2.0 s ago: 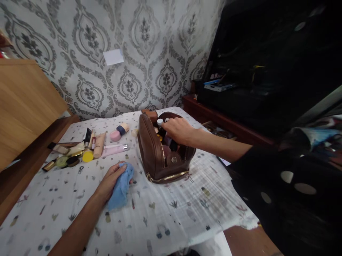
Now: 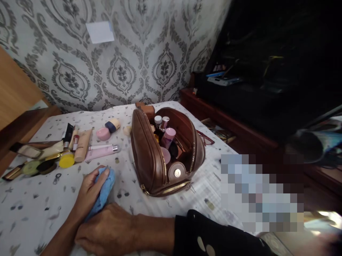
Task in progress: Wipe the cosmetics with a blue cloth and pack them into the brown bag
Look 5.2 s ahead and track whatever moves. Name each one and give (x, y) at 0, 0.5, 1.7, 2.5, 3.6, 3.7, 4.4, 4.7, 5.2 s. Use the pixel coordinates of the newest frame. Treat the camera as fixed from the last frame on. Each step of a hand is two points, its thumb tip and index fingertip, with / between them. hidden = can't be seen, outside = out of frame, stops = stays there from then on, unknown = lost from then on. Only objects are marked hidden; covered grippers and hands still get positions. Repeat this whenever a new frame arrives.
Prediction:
blue cloth: (103, 191) (102, 194) (101, 191) (103, 190) (88, 186) (88, 182) (71, 161) (73, 157) (65, 161)
left hand: (111, 169)/(109, 176) (112, 171)/(108, 178) (106, 172)/(104, 181) (108, 172)/(106, 179) (71, 161)/(75, 160) (69, 162)/(72, 158) (56, 151)/(57, 145) (61, 149)/(59, 146) (52, 150)/(56, 147)
right hand: (72, 249)/(80, 240) (74, 249)/(80, 242) (83, 233)/(83, 241) (84, 230)/(84, 236) (84, 224)/(87, 230) (84, 223)/(87, 229) (87, 223)/(89, 231) (88, 222)/(90, 230) (87, 221)/(91, 229)

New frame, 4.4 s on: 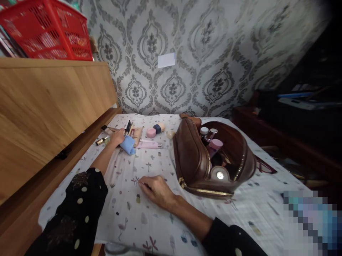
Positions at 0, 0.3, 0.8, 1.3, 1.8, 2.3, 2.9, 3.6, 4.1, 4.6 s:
blue cloth: (128, 145) (128, 143) (126, 143) (128, 153) (122, 158) (136, 166) (137, 164) (139, 174) (134, 175) (133, 172)
cream tube with white cap: hidden hidden hidden (125, 145) (130, 155) (145, 168) (146, 167) (148, 169) (145, 168) (144, 166)
left hand: (123, 135)/(123, 132) (124, 135)/(123, 133) (122, 134)/(123, 132) (128, 150)/(128, 151) (121, 147)/(123, 149) (139, 157)/(135, 162) (134, 150)/(135, 148) (144, 158)/(145, 164) (138, 155)/(138, 162) (136, 153)/(138, 159)
right hand: (141, 184)/(141, 190) (141, 184)/(141, 190) (140, 183)/(142, 190) (141, 183)/(140, 189) (139, 183)/(139, 187) (142, 175)/(147, 156) (146, 174)/(144, 160) (146, 173)/(146, 159) (145, 174)/(144, 164) (148, 175)/(146, 160)

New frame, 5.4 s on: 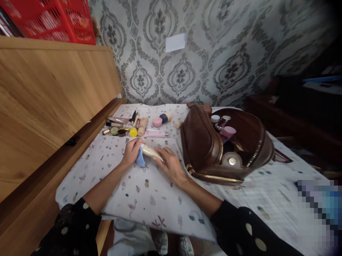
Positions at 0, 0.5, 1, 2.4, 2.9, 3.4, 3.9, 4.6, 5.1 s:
blue cloth: (140, 158) (140, 149) (152, 161) (148, 164) (138, 155) (160, 157) (144, 159) (140, 153) (142, 157)
cream tube with white cap: (152, 152) (150, 155) (155, 146) (161, 154) (155, 154) (166, 153) (156, 155) (154, 157) (157, 160)
left hand: (141, 139)/(145, 145) (139, 138)/(139, 134) (157, 151)/(153, 141) (156, 155)/(149, 159) (137, 137)/(141, 138) (161, 152)/(164, 149) (146, 143)/(144, 152) (137, 136)/(135, 147) (156, 152)/(157, 154)
right hand: (154, 156)/(152, 149) (154, 155)/(150, 151) (155, 154)/(155, 144) (163, 148)/(165, 140) (166, 152)/(168, 147) (162, 157)/(164, 151) (159, 158)/(163, 151) (157, 162)/(162, 155) (153, 168)/(158, 156)

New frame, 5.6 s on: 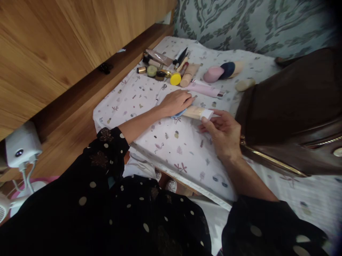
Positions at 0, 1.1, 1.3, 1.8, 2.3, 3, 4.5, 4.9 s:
blue cloth: (179, 114) (178, 110) (179, 108) (197, 116) (201, 122) (276, 139) (300, 167) (301, 166)
cream tube with white cap: (197, 113) (200, 109) (202, 108) (235, 110) (241, 99) outside outside outside
brown leather cosmetics bag: (296, 116) (296, 116) (296, 116) (296, 116) (296, 116) (296, 116) (316, 130) (316, 129)
left hand: (194, 97)/(187, 105) (196, 91)/(184, 102) (196, 83)/(182, 100) (214, 112)/(216, 101) (219, 115)/(205, 117) outside/(291, 132) (334, 174)/outside (332, 175)/outside
right hand: (200, 118)/(206, 113) (205, 117)/(207, 108) (212, 115)/(215, 105) (234, 110)/(231, 109) (235, 112)/(214, 111) outside outside outside

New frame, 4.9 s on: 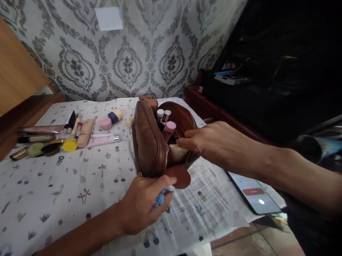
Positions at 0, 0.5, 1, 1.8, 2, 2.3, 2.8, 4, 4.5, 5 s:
blue cloth: (161, 197) (160, 198) (160, 197) (161, 197) (161, 197) (160, 198) (160, 198) (155, 200) (115, 190) (100, 158)
cream tube with white cap: (178, 154) (177, 152) (174, 150) (176, 153) (177, 154) (176, 152) (175, 153) (170, 144) stops
slim pale pink tube: (102, 144) (102, 144) (102, 144) (102, 144) (102, 144) (102, 144) (102, 144) (102, 144) (102, 144) (111, 142)
left hand: (172, 193)/(177, 183) (172, 192)/(177, 181) (172, 193)/(177, 183) (172, 195)/(176, 181) (171, 195)/(176, 180) (170, 195)/(175, 178) (170, 195)/(174, 178) (166, 200)/(173, 179) (116, 160)/(122, 165) (100, 142)/(104, 141)
right hand: (192, 142)/(192, 152) (182, 138)/(192, 148) (196, 142)/(185, 144) (175, 141)/(180, 139) (177, 139)/(174, 139) (184, 139)/(177, 140) (181, 141)/(170, 139) (173, 169)/(162, 163) (119, 189)/(110, 172) (99, 177)/(103, 168)

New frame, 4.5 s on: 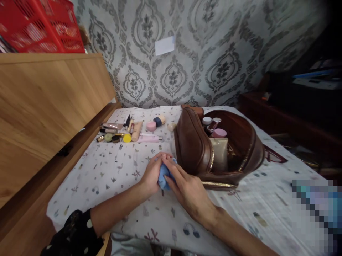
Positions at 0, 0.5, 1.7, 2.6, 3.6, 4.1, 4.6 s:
blue cloth: (165, 176) (150, 151) (142, 166) (150, 170) hidden hidden (146, 175)
slim pale pink tube: (150, 141) (155, 141) (151, 157) (150, 164) (143, 167) (137, 151) (150, 160)
left hand: (168, 153)/(170, 159) (152, 138)/(154, 138) (152, 159)/(152, 156) (154, 160)/(149, 165) unknown
right hand: (168, 175)/(161, 161) (153, 163)/(153, 158) (158, 159)/(156, 155) (155, 168)/(155, 164) (151, 173)/(150, 168) (152, 170)/(150, 164) (158, 163)/(159, 160)

